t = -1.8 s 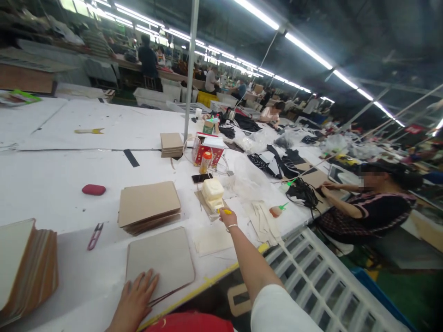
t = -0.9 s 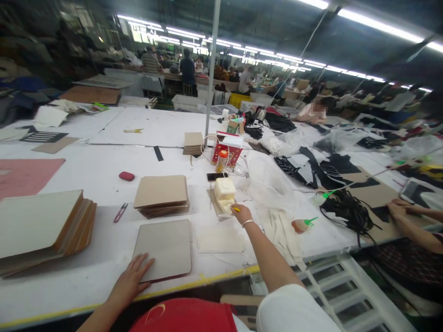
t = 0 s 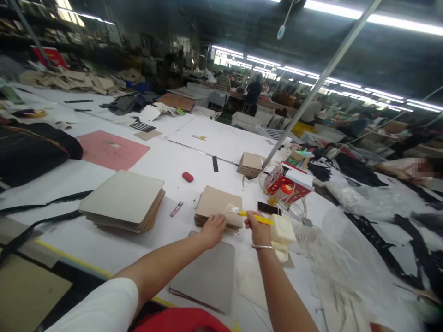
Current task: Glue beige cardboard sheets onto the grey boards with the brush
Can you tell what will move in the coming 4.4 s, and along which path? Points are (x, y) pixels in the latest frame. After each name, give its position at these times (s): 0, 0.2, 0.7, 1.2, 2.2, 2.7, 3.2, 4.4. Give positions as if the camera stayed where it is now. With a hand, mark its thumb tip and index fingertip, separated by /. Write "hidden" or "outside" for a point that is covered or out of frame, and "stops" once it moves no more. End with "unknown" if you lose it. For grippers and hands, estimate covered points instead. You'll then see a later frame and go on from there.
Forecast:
yellow-handled glue brush: (255, 218) (219, 203) (238, 192) (258, 227) (265, 242) (240, 228) (248, 233) (237, 283)
beige cardboard sheet: (219, 204) (219, 204) (219, 204) (219, 204) (221, 204) (222, 190) (217, 192) (206, 262)
left hand: (224, 234)/(228, 220) (223, 231)/(226, 220) (222, 229)/(227, 219) (224, 220)/(226, 216) (226, 222)/(224, 214) (223, 200)/(225, 198) (206, 207)/(203, 202) (179, 261)/(179, 264)
right hand: (251, 214)/(248, 215) (216, 200)/(215, 202) (234, 189)/(233, 192) (253, 222)/(252, 223) (263, 235)/(260, 231) (242, 228)/(240, 224) (241, 226)/(245, 225) (232, 278)/(233, 277)

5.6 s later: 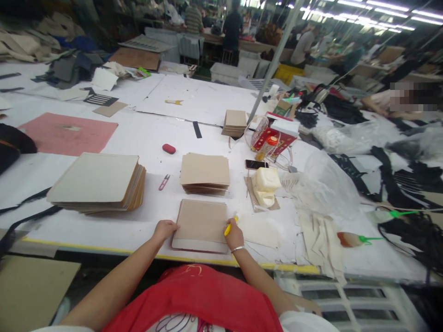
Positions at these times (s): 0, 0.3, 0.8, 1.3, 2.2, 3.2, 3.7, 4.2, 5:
yellow-handled glue brush: (229, 228) (226, 227) (226, 226) (227, 217) (259, 227) (244, 217) (232, 222) (231, 224) (227, 209)
cream fabric strip: hidden hidden hidden hidden hidden (260, 228) (226, 215) (208, 219) (204, 206)
left hand: (179, 226)/(176, 229) (178, 226)/(176, 229) (177, 226)/(175, 228) (184, 225)/(190, 221) (188, 232)/(193, 226) (188, 233)/(192, 227) (229, 217)/(223, 213) (197, 215)/(195, 216) (187, 204)/(184, 207)
right hand: (228, 227)/(228, 224) (227, 227)/(227, 224) (224, 227)/(226, 223) (221, 213)/(224, 207) (254, 223)/(254, 219) (247, 217)/(242, 213) (230, 219)/(228, 216) (224, 223)/(226, 218) (221, 207)/(225, 203)

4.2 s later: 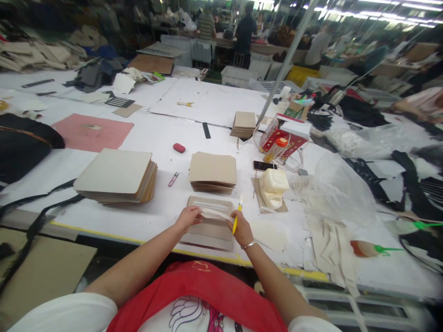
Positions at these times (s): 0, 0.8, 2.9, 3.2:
yellow-handled glue brush: (236, 221) (233, 207) hidden hidden
cream fabric strip: (215, 215) (210, 203) hidden hidden
left hand: (204, 210)/(201, 212) (194, 200)/(191, 203) (119, 198)/(130, 196) unknown
right hand: (230, 221)/(231, 215) (227, 205)/(232, 202) unknown

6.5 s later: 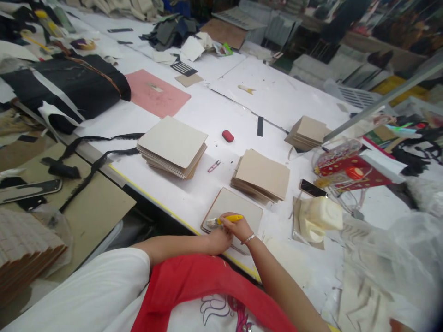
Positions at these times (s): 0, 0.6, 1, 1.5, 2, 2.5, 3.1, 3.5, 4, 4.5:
yellow-handled glue brush: (228, 219) (261, 210) (265, 249) (313, 211) (272, 156) (314, 176) (348, 244) (313, 238) (296, 241) (274, 249)
beige cardboard sheet: (263, 173) (263, 173) (263, 173) (263, 173) (263, 173) (263, 173) (267, 176) (295, 169) (262, 201) (242, 223)
right hand: (224, 219)/(221, 220) (257, 205)/(254, 207) (261, 242)/(258, 239) (305, 204)/(298, 201) (265, 153)/(262, 157) (303, 172)/(305, 168) (341, 237)/(342, 226) (311, 228)/(309, 225) (288, 232)/(293, 233) (268, 242)/(269, 243)

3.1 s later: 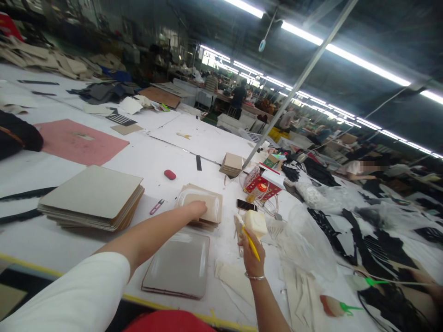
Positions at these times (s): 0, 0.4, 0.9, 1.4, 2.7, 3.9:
yellow-handled glue brush: (250, 242) (230, 247) (225, 255) (215, 272) (209, 262) (202, 243)
beige cardboard sheet: (201, 203) (209, 194) (194, 228) (184, 257) stops
left hand: (197, 219)/(202, 214) (196, 207)/(199, 202) (189, 246)/(187, 234) (155, 261)/(152, 270) (155, 261)/(147, 272) (166, 266)/(171, 264)
right hand: (245, 237)/(245, 228) (226, 239)/(227, 236) (218, 249)/(223, 248) (209, 267)/(211, 267) (206, 261)/(208, 259) (200, 237)/(196, 236)

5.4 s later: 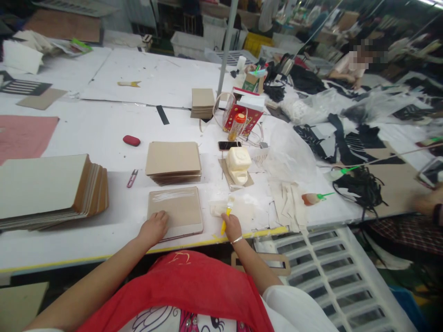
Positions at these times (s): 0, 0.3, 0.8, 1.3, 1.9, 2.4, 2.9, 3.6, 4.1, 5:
yellow-handled glue brush: (226, 220) (216, 215) (201, 206) (193, 188) (192, 188) (208, 192) (195, 210) (205, 208) (155, 211) (196, 211)
cream fabric strip: (223, 210) (214, 214) (178, 208) (170, 193) (170, 193) (171, 193) (171, 193) hidden hidden hidden
grey board: (38, 184) (38, 184) (38, 184) (38, 184) (38, 184) (38, 184) (55, 205) (171, 213) (167, 211) (167, 211)
left hand: (166, 226)/(167, 219) (186, 219)/(186, 200) (162, 204)/(164, 207) (152, 196)/(150, 203) (152, 196)/(151, 202) (110, 202)/(103, 196) (89, 222)/(97, 213) (176, 237)/(179, 226) (173, 232)/(178, 225) (176, 235)/(179, 226)
right hand: (227, 221)/(222, 216) (212, 215)/(210, 209) (197, 209)/(197, 202) (189, 188)/(191, 183) (188, 189)/(191, 184) (202, 193)/(207, 186) (187, 208)/(190, 204) (200, 207)/(203, 202) (148, 214)/(149, 217) (193, 210)/(191, 205)

